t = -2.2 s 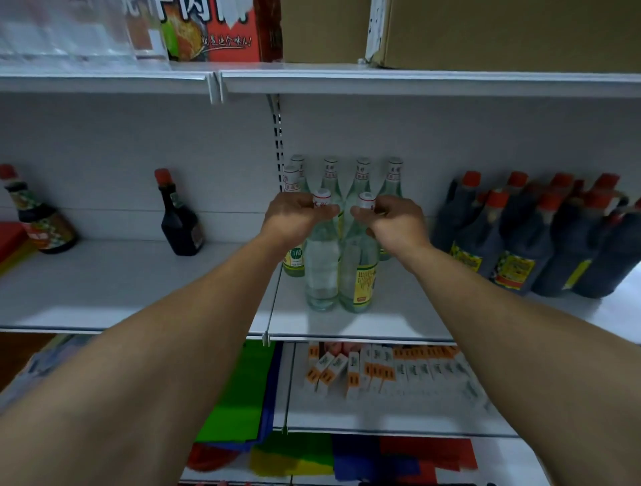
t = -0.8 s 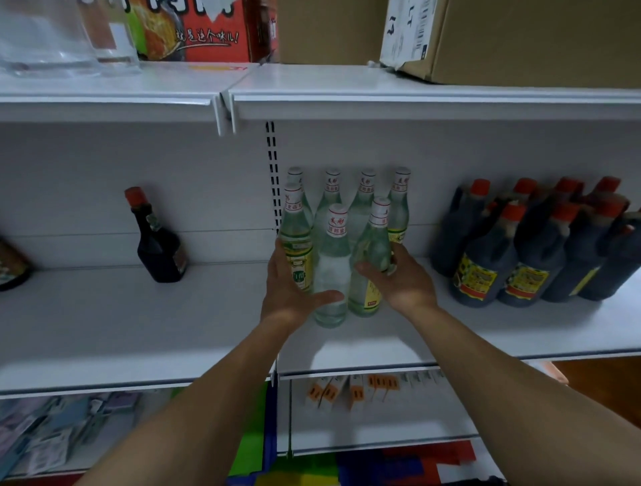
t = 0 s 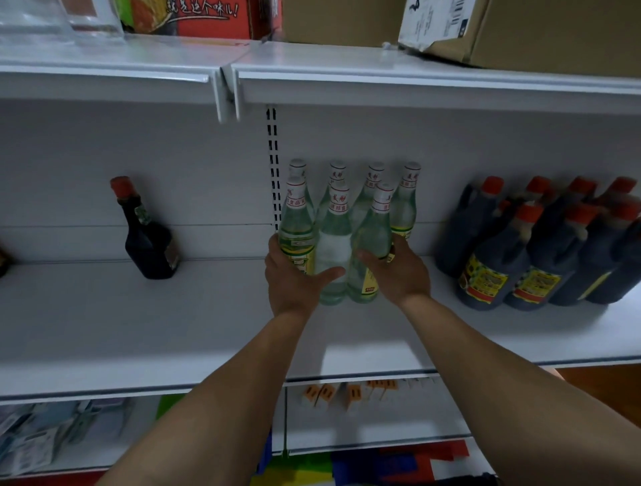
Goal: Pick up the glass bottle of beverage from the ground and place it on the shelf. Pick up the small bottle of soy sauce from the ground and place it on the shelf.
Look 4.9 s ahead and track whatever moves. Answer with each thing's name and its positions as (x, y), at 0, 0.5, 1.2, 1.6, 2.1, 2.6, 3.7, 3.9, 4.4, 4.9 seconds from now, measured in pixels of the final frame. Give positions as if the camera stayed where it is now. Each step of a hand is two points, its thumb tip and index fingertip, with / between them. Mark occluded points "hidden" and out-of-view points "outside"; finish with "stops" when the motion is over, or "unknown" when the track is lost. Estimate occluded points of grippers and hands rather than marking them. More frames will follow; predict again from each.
left hand: (344, 270)/(280, 235) (345, 262)/(278, 235) (306, 271)/(282, 263) (291, 313)/(285, 308) (201, 431)/(203, 426) outside outside outside outside outside
right hand: (359, 248)/(374, 241) (358, 244)/(373, 236) (372, 252)/(381, 259) (318, 269)/(330, 271) (229, 359)/(247, 356) (224, 459)/(239, 459) outside outside outside outside

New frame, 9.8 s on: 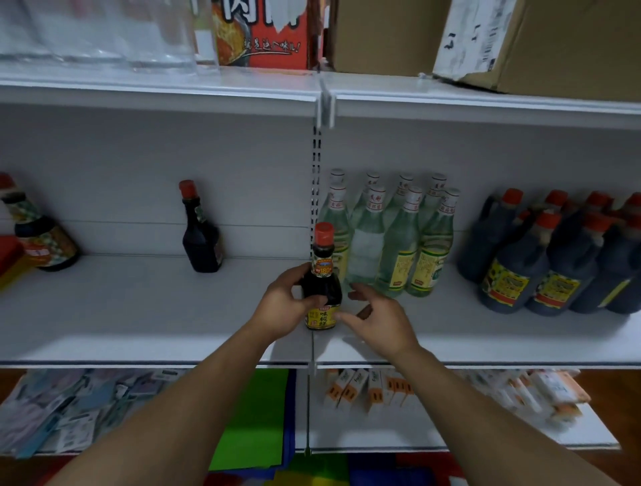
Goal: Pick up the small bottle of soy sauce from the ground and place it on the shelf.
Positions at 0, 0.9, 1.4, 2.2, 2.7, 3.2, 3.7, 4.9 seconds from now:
small red-capped soy sauce bottle: (322, 286) (234, 259) (240, 240) (230, 235) stops
left hand: (322, 298)/(316, 264) (206, 269)/(204, 253) (198, 249)/(185, 228) (189, 250)/(179, 242) (146, 301)/(151, 305) (111, 452)/(110, 457) outside outside
right hand: (333, 312)/(349, 282) (225, 276)/(250, 250) (235, 258)/(256, 235) (220, 256)/(252, 243) (194, 278)/(214, 278) (156, 384)/(172, 387) outside outside

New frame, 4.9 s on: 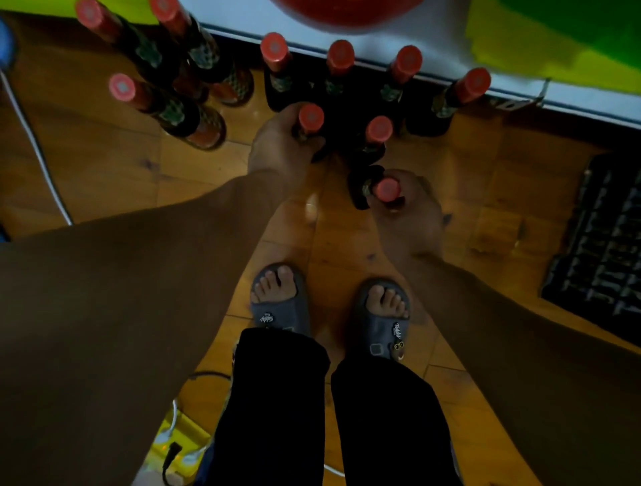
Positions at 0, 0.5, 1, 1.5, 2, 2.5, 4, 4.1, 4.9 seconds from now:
small red-capped soy sauce bottle: (311, 130) (280, 121) hidden hidden hidden hidden hidden hidden hidden
small red-capped soy sauce bottle: (373, 188) (418, 221) hidden hidden hidden hidden hidden hidden hidden
left hand: (314, 144)/(310, 110) (303, 141)/(289, 91) unknown
right hand: (373, 196)/(384, 172) (427, 220)/(440, 179) unknown

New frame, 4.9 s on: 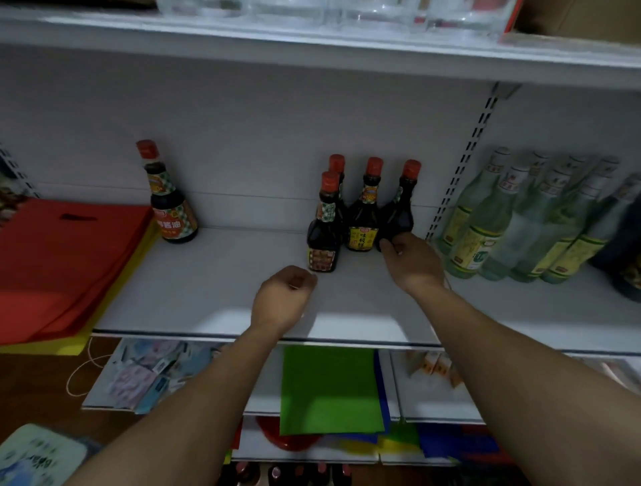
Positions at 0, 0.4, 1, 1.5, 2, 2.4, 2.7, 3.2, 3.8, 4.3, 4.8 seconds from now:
small red-capped soy sauce bottle: outside outside outside outside outside outside outside (321, 485) (332, 402) (362, 291) (367, 265)
small red-capped soy sauce bottle: (342, 474) (342, 474) (342, 474) (342, 474) (341, 476) (341, 482) outside outside (390, 427) (417, 311) (409, 267)
left hand: (312, 275)/(313, 279) (325, 368)/(318, 374) outside outside outside outside outside outside/(326, 465) (344, 395)/(342, 371) (380, 260)/(375, 250) (384, 235)/(384, 228)
right hand: (385, 238)/(391, 244) (364, 296)/(369, 300) (354, 415)/(358, 416) (343, 479)/(344, 477) (341, 476)/(348, 461) (341, 483)/(344, 473) outside/(347, 476) (353, 479)/(358, 462) (396, 383)/(406, 367) (419, 250)/(437, 257) (413, 220)/(415, 216)

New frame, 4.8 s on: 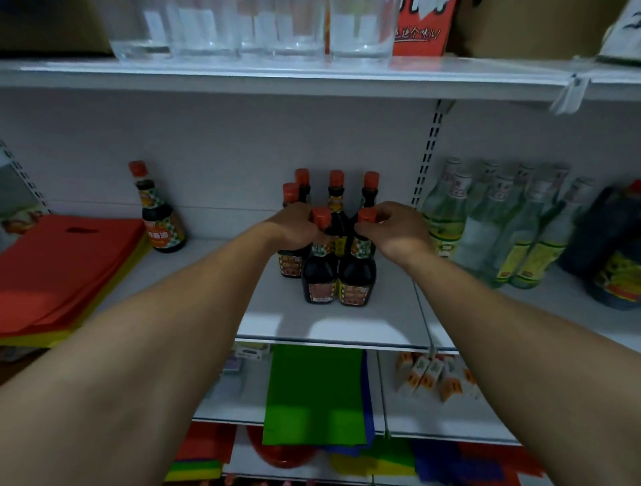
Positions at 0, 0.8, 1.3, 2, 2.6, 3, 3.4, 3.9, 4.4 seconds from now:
small red-capped soy sauce bottle: (320, 267) (322, 258) (328, 244) (330, 239) (329, 239) (329, 239) (329, 239) hidden hidden
small red-capped soy sauce bottle: (358, 268) (358, 257) (361, 243) (363, 241) (363, 239) (363, 239) (363, 239) hidden hidden
left hand: (332, 238)/(330, 231) (319, 265)/(270, 245) (323, 251)/(280, 234) (323, 247)/(272, 236) (286, 262)/(285, 258) (277, 325)/(281, 332) (262, 452)/(258, 457) outside outside
right hand: (355, 223)/(360, 220) (351, 255)/(367, 240) (353, 242)/(370, 230) (355, 242)/(369, 230) (351, 253)/(366, 249) (312, 286)/(325, 284) (284, 372)/(296, 373) (283, 475)/(292, 472) outside

